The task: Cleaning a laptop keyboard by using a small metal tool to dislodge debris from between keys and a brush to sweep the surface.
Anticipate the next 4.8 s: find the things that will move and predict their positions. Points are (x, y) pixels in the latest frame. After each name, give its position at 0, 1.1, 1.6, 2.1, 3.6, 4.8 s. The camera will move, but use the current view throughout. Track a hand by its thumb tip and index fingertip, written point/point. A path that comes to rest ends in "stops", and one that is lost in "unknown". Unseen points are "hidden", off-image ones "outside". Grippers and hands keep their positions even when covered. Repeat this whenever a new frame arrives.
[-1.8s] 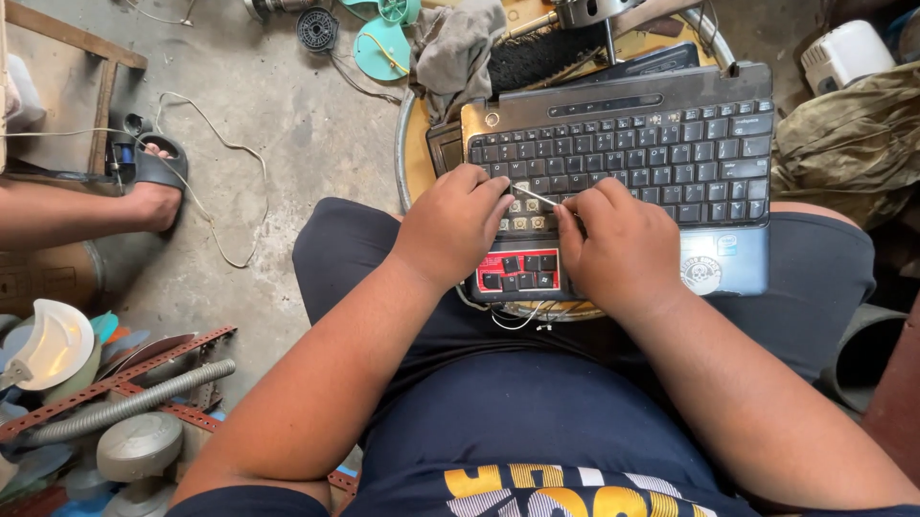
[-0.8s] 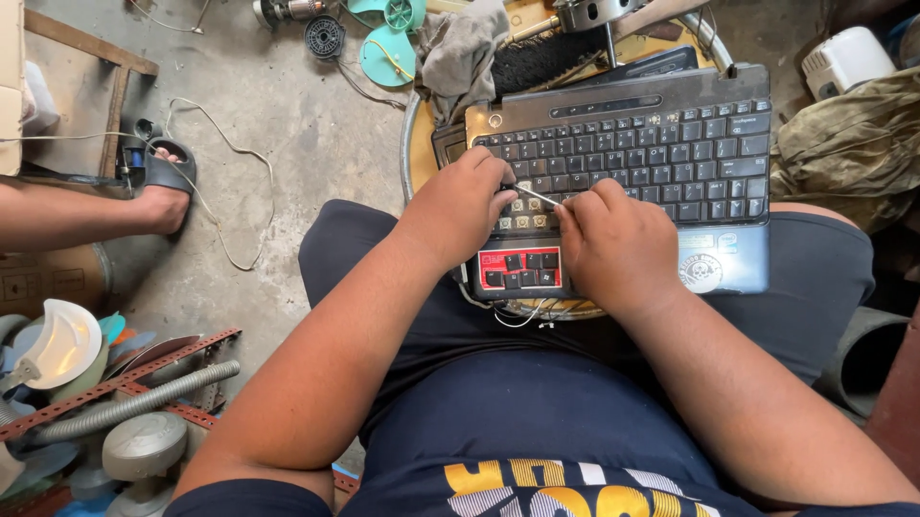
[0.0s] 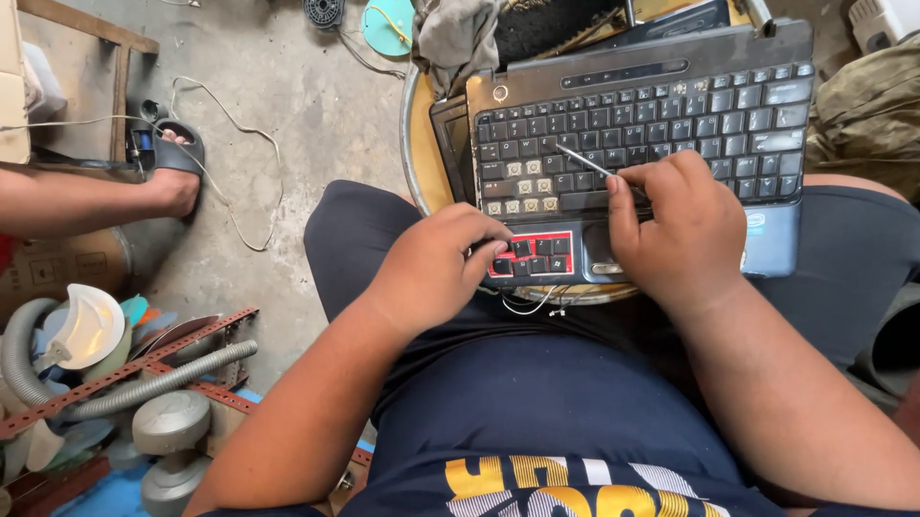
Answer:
red-handled screwdriver: (604, 172) (601, 175) (587, 175) (586, 174) (556, 174) (601, 199)
left hand: (495, 246)/(504, 238) (504, 190)/(504, 167) (522, 152)/(517, 146) (513, 161)/(514, 149) (520, 173)/(511, 169) (512, 227)/(516, 215)
right hand: (620, 180)/(626, 176) (614, 180)/(621, 176) (599, 186)/(604, 173) (601, 179)/(616, 173) (592, 186)/(571, 172) (614, 208)/(603, 194)

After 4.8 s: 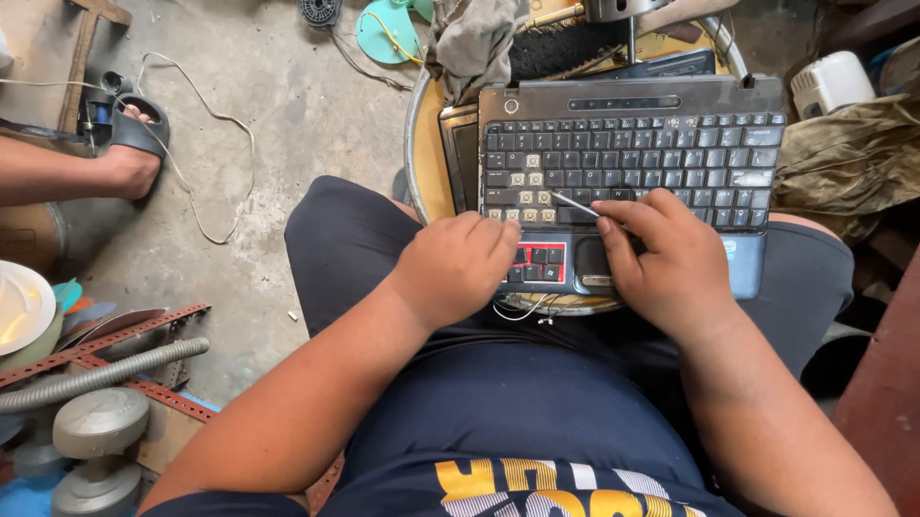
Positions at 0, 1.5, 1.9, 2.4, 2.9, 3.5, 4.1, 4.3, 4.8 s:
red-handled screwdriver: (592, 213) (539, 219) (524, 223) (532, 224) (542, 224) (556, 203) (537, 190) (538, 189) (556, 191)
left hand: (512, 230)/(517, 218) (500, 250)/(500, 244) (496, 249)/(493, 245) (495, 208)/(494, 199) (506, 173)/(508, 160) (508, 163)/(504, 160) (511, 165)/(503, 165) (512, 164)/(506, 165) (501, 167)/(509, 155)
right hand: (603, 222)/(594, 208) (566, 226)/(576, 225) (567, 227)/(581, 223) (569, 230)/(579, 223) (572, 237)/(577, 226) (597, 207)/(595, 195) (575, 196)/(569, 183) stops

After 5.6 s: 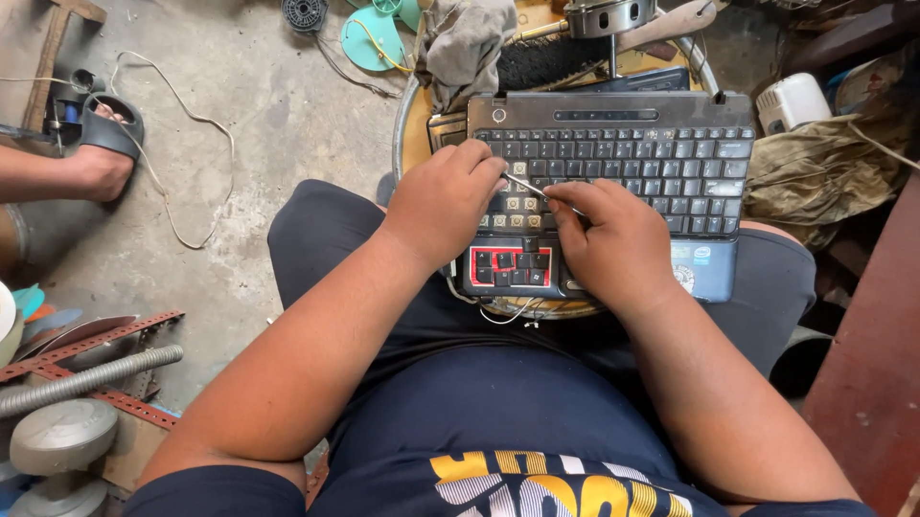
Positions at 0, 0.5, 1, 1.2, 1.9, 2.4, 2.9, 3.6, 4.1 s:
red-handled screwdriver: (546, 195) (586, 211) (604, 217) (601, 216) (660, 273) stops
silver fan motor: (611, 16) (611, 16) (611, 16) (611, 16) (611, 16) (611, 16) outside outside outside
gray rag: (466, 50) (466, 50) (466, 50) (466, 50) (466, 50) (466, 50) (484, 46) (509, 41) hidden
black keycap: hidden (500, 226) (496, 241) (496, 242) (498, 280) stops
left hand: (500, 178)/(496, 165) (493, 224)/(497, 221) (496, 233)/(496, 229) (494, 236)/(496, 232) (452, 174)/(451, 157) (579, 81)/outside (527, 75)/(542, 40) (505, 72)/outside (515, 56)/(521, 34)
right hand: (558, 206)/(551, 195) (598, 223)/(592, 212) (614, 222)/(616, 216) (609, 223)/(611, 215) (613, 140)/(617, 108) (757, 48)/outside (681, 75)/outside outside (536, 32)/outside

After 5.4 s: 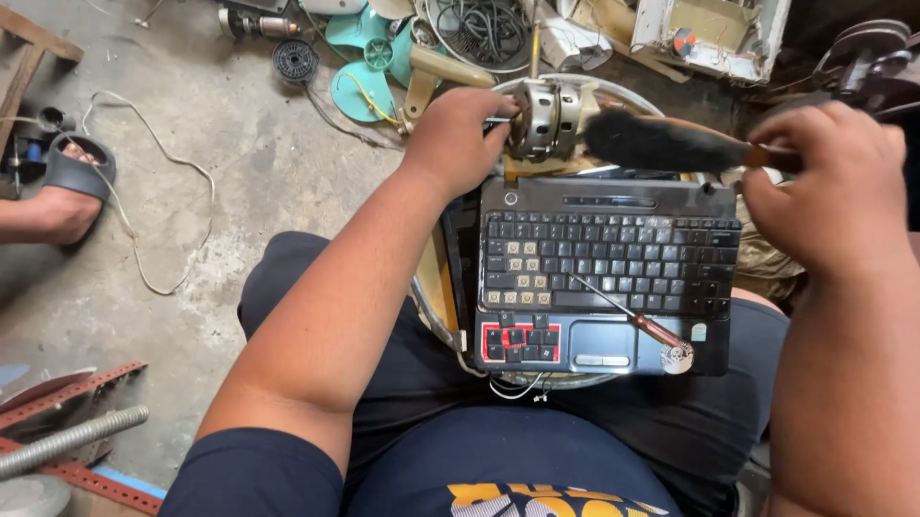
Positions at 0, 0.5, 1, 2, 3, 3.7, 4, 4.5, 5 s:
wooden brush with black bristles: (683, 145) (665, 295) (590, 308) (563, 246) (591, 247) (601, 232) (621, 231) (673, 125) (684, 139)
silver fan motor: (551, 118) (562, 142) (563, 121) stops
left hand: (498, 130)/(508, 110) (530, 148)/(529, 144) (513, 153)/(515, 114) (497, 211)/(490, 211) (508, 225)/(510, 201) (508, 221)/(506, 202) (506, 219)/(505, 203) (504, 222)/(503, 190) (504, 221)/(508, 196)
right hand: (764, 174)/(767, 144) (712, 359)/(700, 345) (644, 354)/(647, 302) (650, 297)/(626, 266) (654, 299)/(641, 270) (663, 282)/(649, 253) (677, 288)/(671, 252) (707, 182)/(728, 138) (730, 188)/(747, 146)

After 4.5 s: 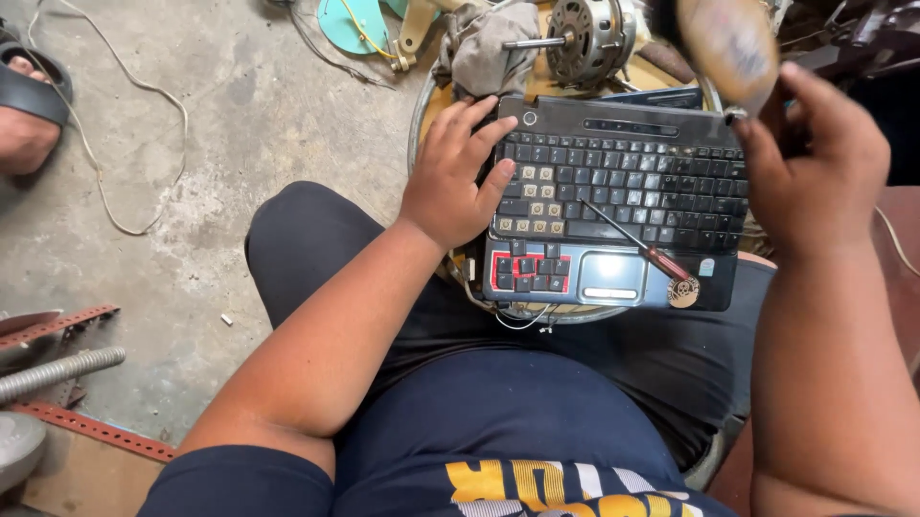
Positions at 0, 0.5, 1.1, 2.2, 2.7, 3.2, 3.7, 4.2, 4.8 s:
wooden brush with black bristles: (730, 50) (730, 74) (607, 95) stops
left hand: (510, 161)/(511, 121) (510, 159)/(518, 130) (504, 167)/(503, 127) (481, 160)/(497, 98) (482, 160)/(511, 110) (479, 161)/(510, 123) (493, 132)/(491, 123) (491, 128)/(479, 133) (499, 135)/(474, 122)
right hand: (751, 127)/(791, 72) (770, 136)/(802, 85) (655, 108)/(670, 65) (511, 174)/(511, 138) (519, 158)/(519, 137) (518, 184)/(518, 146) (551, 178)/(549, 143) (633, 189)/(639, 165) (614, 198)/(624, 178)

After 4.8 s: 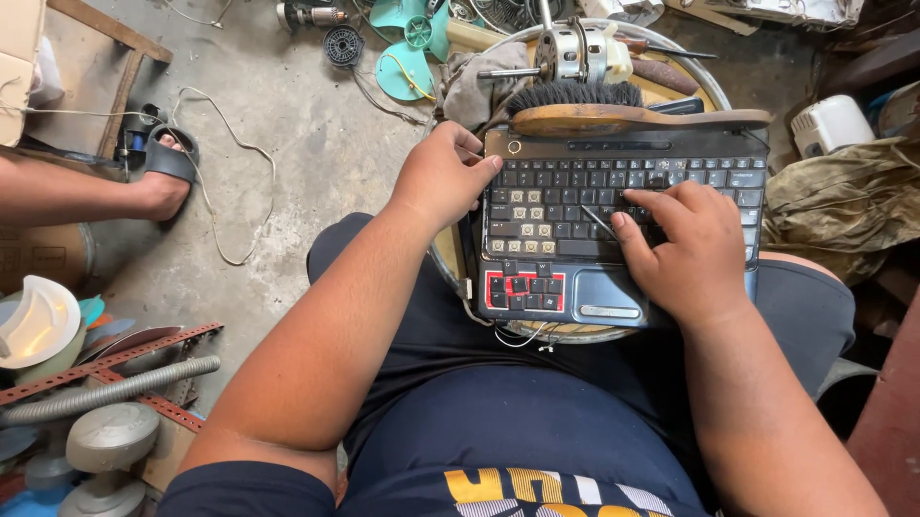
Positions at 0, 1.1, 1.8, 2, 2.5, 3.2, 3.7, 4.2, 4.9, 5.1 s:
left hand: (493, 167)/(474, 156) (484, 167)/(469, 151) (491, 168)/(476, 141) (492, 168)/(477, 141) (484, 156)/(477, 139) (488, 165)/(479, 139) (485, 164)/(470, 137) (487, 163)/(485, 156) (502, 209)/(500, 205) (513, 232)/(512, 223)
right hand: (620, 217)/(629, 196) (608, 216)/(620, 194) (608, 218)/(617, 198) (606, 218)/(617, 198) (607, 218)/(618, 199) (608, 216)/(617, 197) (608, 216)/(616, 197) (610, 215)/(619, 195) (605, 229)/(608, 212) (601, 242)/(600, 223)

